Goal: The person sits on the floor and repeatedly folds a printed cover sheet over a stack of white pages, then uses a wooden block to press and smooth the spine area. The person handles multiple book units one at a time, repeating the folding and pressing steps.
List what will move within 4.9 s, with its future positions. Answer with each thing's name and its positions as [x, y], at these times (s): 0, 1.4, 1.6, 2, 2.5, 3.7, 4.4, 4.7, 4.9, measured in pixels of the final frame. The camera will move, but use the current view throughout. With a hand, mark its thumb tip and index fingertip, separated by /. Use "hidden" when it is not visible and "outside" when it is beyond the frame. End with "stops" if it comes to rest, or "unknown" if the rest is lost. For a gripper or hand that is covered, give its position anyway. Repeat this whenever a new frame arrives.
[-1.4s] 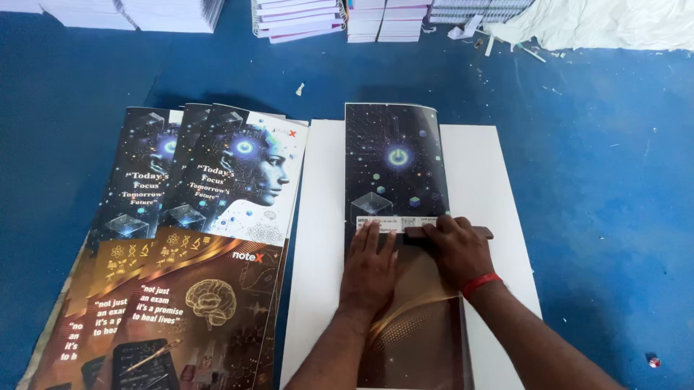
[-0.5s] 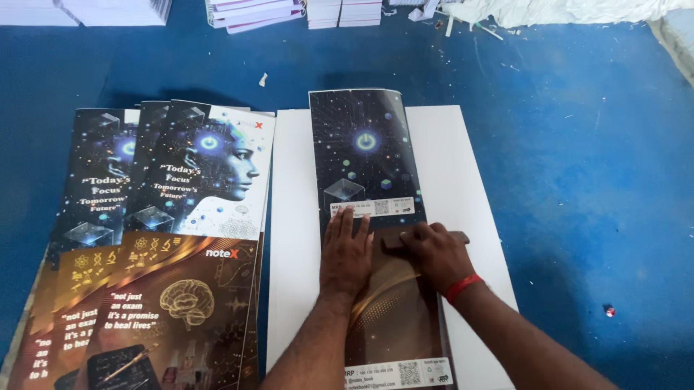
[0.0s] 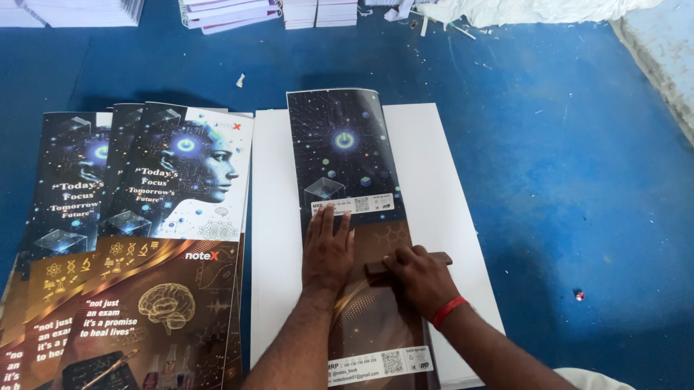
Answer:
dark wooden block: [408, 266] [417, 313] [419, 326] [420, 338] [430, 355] [434, 361] [413, 274] [406, 235] [407, 216]
right hand: [397, 276]/[388, 259] [406, 329]/[395, 309] [416, 341]/[397, 321] [411, 355]/[397, 337] [417, 376]/[411, 366] [413, 376]/[412, 378] [418, 279]/[409, 266] [415, 236]/[405, 225] [411, 220]/[405, 211]

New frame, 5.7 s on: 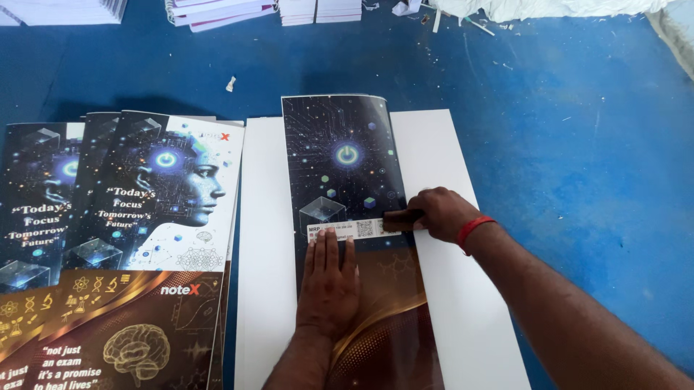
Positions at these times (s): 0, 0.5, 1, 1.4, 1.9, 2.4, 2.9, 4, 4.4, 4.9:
dark wooden block: [410, 219] [403, 207] [399, 192] [396, 185] [393, 170] [388, 158] [386, 145] [381, 113] [386, 109] [381, 100]
right hand: [420, 221]/[412, 212] [411, 211]/[406, 202] [406, 196]/[403, 188] [404, 189]/[399, 177] [400, 175]/[398, 168] [396, 160]/[393, 151] [394, 150]/[393, 143] [382, 116]/[384, 107] [381, 109]/[382, 98] [380, 103]/[389, 92]

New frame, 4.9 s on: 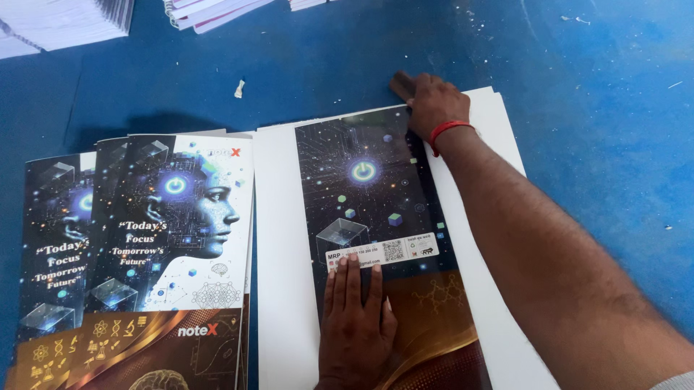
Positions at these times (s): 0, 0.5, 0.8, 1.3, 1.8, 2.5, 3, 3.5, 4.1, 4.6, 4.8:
dark wooden block: [414, 94] [450, 111] [496, 136] [570, 209] [581, 268] stops
printed cover sheet: [385, 274] [384, 278] [387, 282] [388, 287] [392, 286] [390, 344] [287, 347] [185, 335] [168, 315] [190, 324] [190, 324]
left hand: [385, 302]/[372, 264] [384, 303]/[372, 267] [385, 304]/[373, 268] [386, 301]/[376, 268] [394, 303]/[380, 266] [447, 285]/[406, 286] [270, 277]/[257, 261] [143, 301]/[121, 304] [117, 312]/[78, 320] [344, 336]/[304, 315] [350, 363]/[288, 345]
right hand: [412, 102]/[421, 87] [455, 132]/[459, 95] [499, 162]/[493, 122] [572, 238]/[564, 192] [472, 293]/[481, 285] [419, 340]/[435, 309] [427, 385]/[430, 339] [534, 374]/[565, 330] [525, 377]/[603, 331] [520, 377]/[597, 339] [521, 379]/[602, 340]

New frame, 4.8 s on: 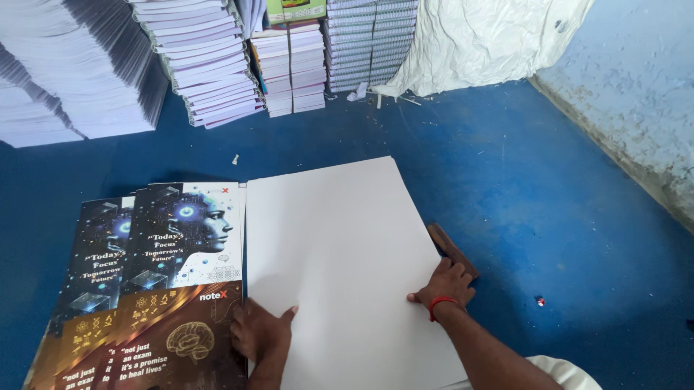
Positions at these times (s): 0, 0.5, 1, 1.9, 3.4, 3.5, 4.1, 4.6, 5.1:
printed cover sheet: [336, 269] [336, 271] [339, 265] [354, 255] [328, 258] [329, 258] [325, 254] [322, 244] [313, 246]
left hand: [296, 311]/[249, 304] [278, 312]/[239, 310] [266, 293]/[250, 289] [308, 290]/[293, 277] outside outside [298, 329]/[292, 327] [290, 292]/[286, 297] [279, 301]/[273, 308]
right hand: [407, 297]/[448, 265] [415, 285]/[440, 256] [425, 246]/[427, 225] [340, 277]/[360, 217] [306, 303]/[318, 252] [307, 303]/[318, 251] [302, 302]/[315, 251] [300, 301]/[314, 250] [321, 272]/[324, 221]

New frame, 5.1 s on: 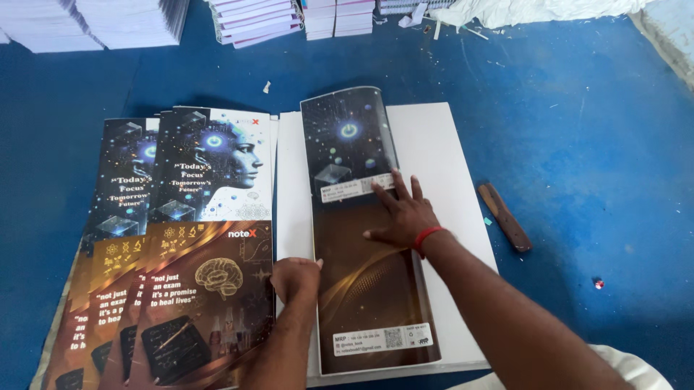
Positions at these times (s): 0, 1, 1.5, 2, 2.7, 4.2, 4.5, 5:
dark wooden block: [504, 216] [504, 216] [504, 216] [504, 216] [504, 216] [494, 203] [493, 201] [414, 183]
left hand: [320, 262]/[313, 269] [308, 277]/[310, 277] [310, 243]/[309, 234] [318, 232]/[303, 229] [321, 227]/[299, 227] [339, 220]/[342, 199] stops
right hand: [368, 239]/[374, 183] [366, 241]/[376, 187] [358, 244]/[376, 190] [354, 244]/[376, 189] [352, 241]/[344, 217] [486, 205]/[490, 190] [488, 204]/[497, 191] [416, 184]/[403, 178]

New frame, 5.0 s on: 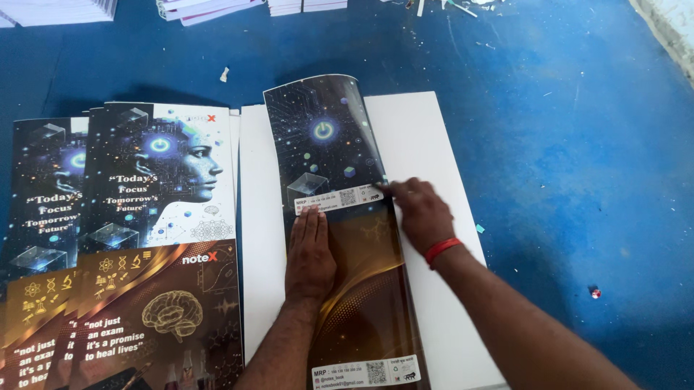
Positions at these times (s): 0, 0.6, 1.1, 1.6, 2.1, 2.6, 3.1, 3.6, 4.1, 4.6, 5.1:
dark wooden block: [401, 192] [382, 214] [389, 245] [396, 286] [403, 326] [412, 357] outside [423, 366] [425, 299] [408, 254] [390, 209]
printed cover sheet: [343, 217] [339, 219] [340, 220] [339, 224] [341, 226] [342, 229] [342, 228] [342, 229] [344, 228] [343, 231] [339, 232]
left hand: [318, 236]/[320, 212] [337, 239]/[328, 213] [338, 239]/[329, 213] [337, 240]/[329, 216] [337, 241]/[329, 218] [339, 244]/[331, 221] [339, 245]/[332, 223] [339, 245]/[331, 222] [342, 246]/[335, 222] [342, 252]/[336, 226] [340, 252]/[333, 227]
right hand: [404, 197]/[390, 189] [369, 223]/[359, 209] [373, 253]/[364, 240] [376, 298]/[369, 280] [388, 337]/[373, 321] [398, 369]/[379, 351] outside/[405, 384] [410, 373]/[396, 360] [413, 309]/[398, 287] [404, 264]/[400, 249] [394, 218]/[392, 205]

